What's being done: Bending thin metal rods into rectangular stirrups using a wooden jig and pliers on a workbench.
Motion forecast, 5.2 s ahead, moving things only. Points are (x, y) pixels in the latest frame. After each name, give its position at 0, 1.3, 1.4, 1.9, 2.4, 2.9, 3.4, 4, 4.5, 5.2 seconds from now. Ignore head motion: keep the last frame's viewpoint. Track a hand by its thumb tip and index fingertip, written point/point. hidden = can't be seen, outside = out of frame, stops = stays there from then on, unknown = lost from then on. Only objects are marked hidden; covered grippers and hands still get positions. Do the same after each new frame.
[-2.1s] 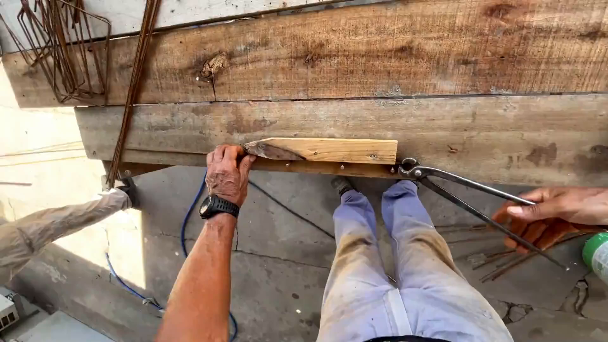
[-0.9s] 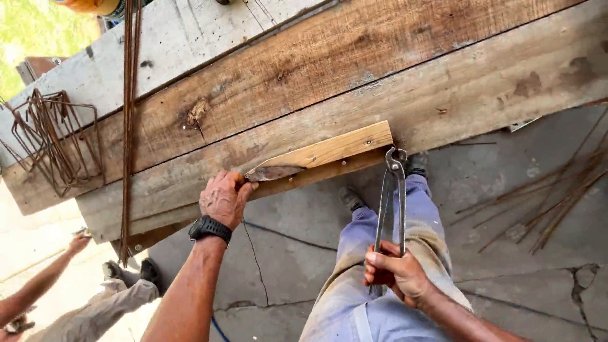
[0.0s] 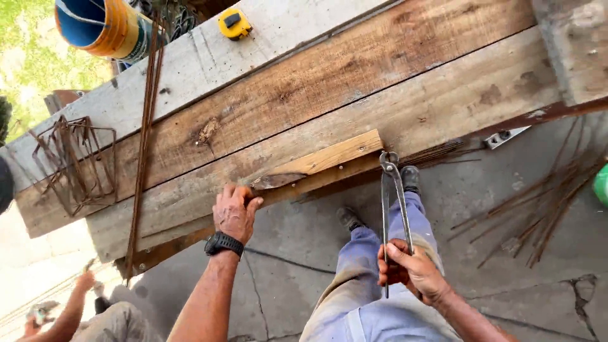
long steel pincer pliers: (394, 215) (440, 157) (451, 148) (446, 86) (448, 83) (475, 144) (462, 152) (464, 146) (461, 150) (421, 207)
thin rusty metal rod: (271, 191) (420, 196) (417, 191) (381, 153) (403, 138) (419, 132) (416, 136) (419, 136) (418, 135) (408, 166)
left hand: (259, 198)/(251, 197) (278, 219)/(292, 209) (260, 220)/(275, 207) (270, 193)/(284, 201) (292, 184)/(305, 196) (294, 184)/(309, 194) (293, 184)/(306, 193) (295, 184)/(308, 195) stops
right hand: (387, 246)/(380, 258) (451, 204)/(453, 201) (469, 194)/(471, 189) (476, 121)/(486, 112) (472, 117)/(483, 108) (506, 154)/(492, 152) (494, 150)/(481, 162) (489, 144)/(486, 161) (490, 150)/(498, 171) (429, 251)/(428, 250)

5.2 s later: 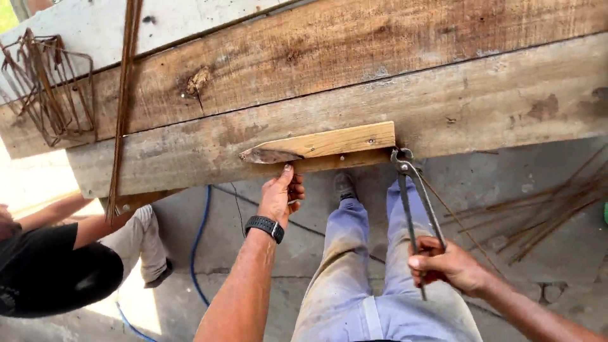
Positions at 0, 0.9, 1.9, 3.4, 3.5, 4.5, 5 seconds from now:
long steel pincer pliers: (416, 215) (371, 209) (372, 209) (428, 144) (408, 121) (477, 99) (501, 185)
thin rusty metal rod: (415, 171) (396, 179) (397, 180) (381, 183) (377, 180) (389, 149) (389, 147)
left hand: (289, 166)/(301, 180) (291, 165)/(302, 180) (291, 166)/(303, 179) (324, 197)/(340, 208) (324, 180)/(340, 191) (337, 159)/(353, 174) (338, 158)/(354, 175)
right hand: (410, 263)/(410, 259) (338, 240)/(345, 246) (347, 238)/(342, 236) (443, 202)/(449, 196) (434, 174)/(447, 171) (490, 155)/(496, 146) (529, 202)/(516, 207)

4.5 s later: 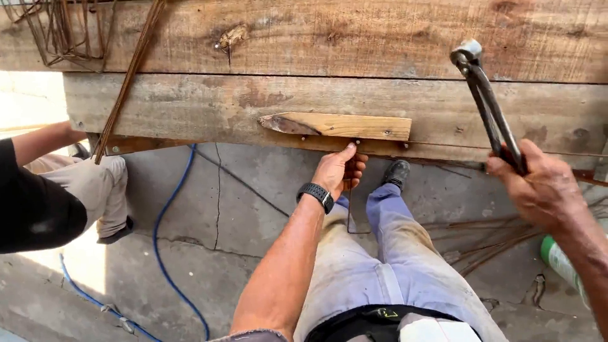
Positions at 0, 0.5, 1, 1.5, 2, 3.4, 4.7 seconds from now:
long steel pincer pliers: (491, 114) (490, 193) (483, 185) (482, 180) (479, 177) (401, 205) (382, 203)
right hand: (492, 163)/(496, 158) (511, 211)/(498, 215) (511, 198)/(486, 199) (510, 187)/(488, 193) (508, 187)/(493, 199) (377, 245)/(379, 242) (349, 247)/(344, 246)

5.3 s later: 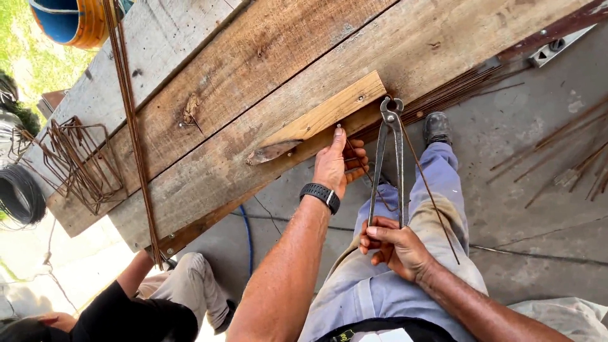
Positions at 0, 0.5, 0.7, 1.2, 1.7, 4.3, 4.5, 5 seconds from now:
long steel pincer pliers: (389, 169) (381, 169) (381, 169) (396, 175) (443, 138) outside (349, 3) (359, 35)
thin rusty metal rod: (378, 100) (378, 101) (377, 100) (378, 102) (378, 98) (311, 152) (318, 177) (336, 172)
left hand: (339, 129)/(361, 145) (340, 129)/(361, 145) (339, 128)/(360, 145) (338, 129)/(359, 146) (333, 129)/(366, 157) (270, 144)/(286, 150) (270, 151)/(287, 158) (282, 152)/(299, 163)
right hand: (368, 230)/(363, 232) (355, 226)/(353, 228) (356, 227)/(352, 228) (392, 249)/(374, 219) (432, 194)/(439, 192) (415, 34)/(423, 25) (410, 43)/(424, 33) (416, 57)/(422, 36)

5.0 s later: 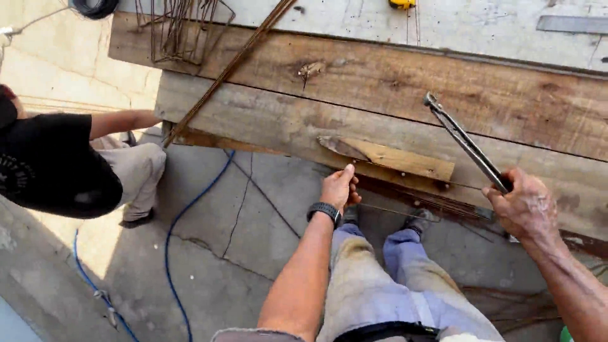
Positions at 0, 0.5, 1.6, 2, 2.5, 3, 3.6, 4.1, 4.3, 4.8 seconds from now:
long steel pincer pliers: (467, 144) (490, 181) (507, 236) (506, 231) (495, 238) (431, 243) (408, 226) (403, 222) (405, 224) (458, 244)
right hand: (488, 189)/(501, 181) (514, 224)/(527, 220) (544, 253)/(519, 255) (544, 250)/(531, 273) (512, 279)/(528, 293) (404, 279)/(400, 283) (368, 247)/(364, 252) (363, 237)/(357, 240) (367, 241)/(360, 244) (429, 273)/(428, 266)

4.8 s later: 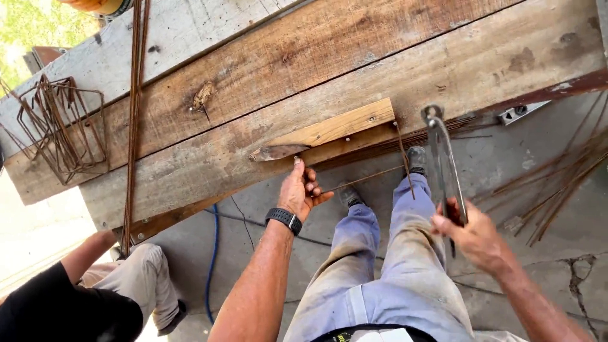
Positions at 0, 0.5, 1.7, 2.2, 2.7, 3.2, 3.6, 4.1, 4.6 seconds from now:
long steel pincer pliers: (444, 173) (428, 129) (401, 107) (384, 74) (382, 68) (398, 59) (498, 109) (486, 134) (481, 133)
thin rusty metal rod: (351, 182) (355, 183) (402, 216) (411, 220) (413, 225) (411, 221) (409, 218) (410, 216) (407, 211)
left hand: (297, 157)/(312, 176) (298, 157)/(312, 179) (359, 171)/(368, 176) (354, 150)/(366, 168) (347, 153)/(359, 171) (349, 153)/(361, 161) stops
right hand: (433, 219)/(430, 212) (423, 173)/(424, 171) (442, 160)/(444, 153) (421, 118)/(426, 108) (413, 116)/(420, 100) (423, 113)/(432, 101) (544, 126)/(519, 123) (526, 131)/(504, 142) (521, 152)/(544, 150)

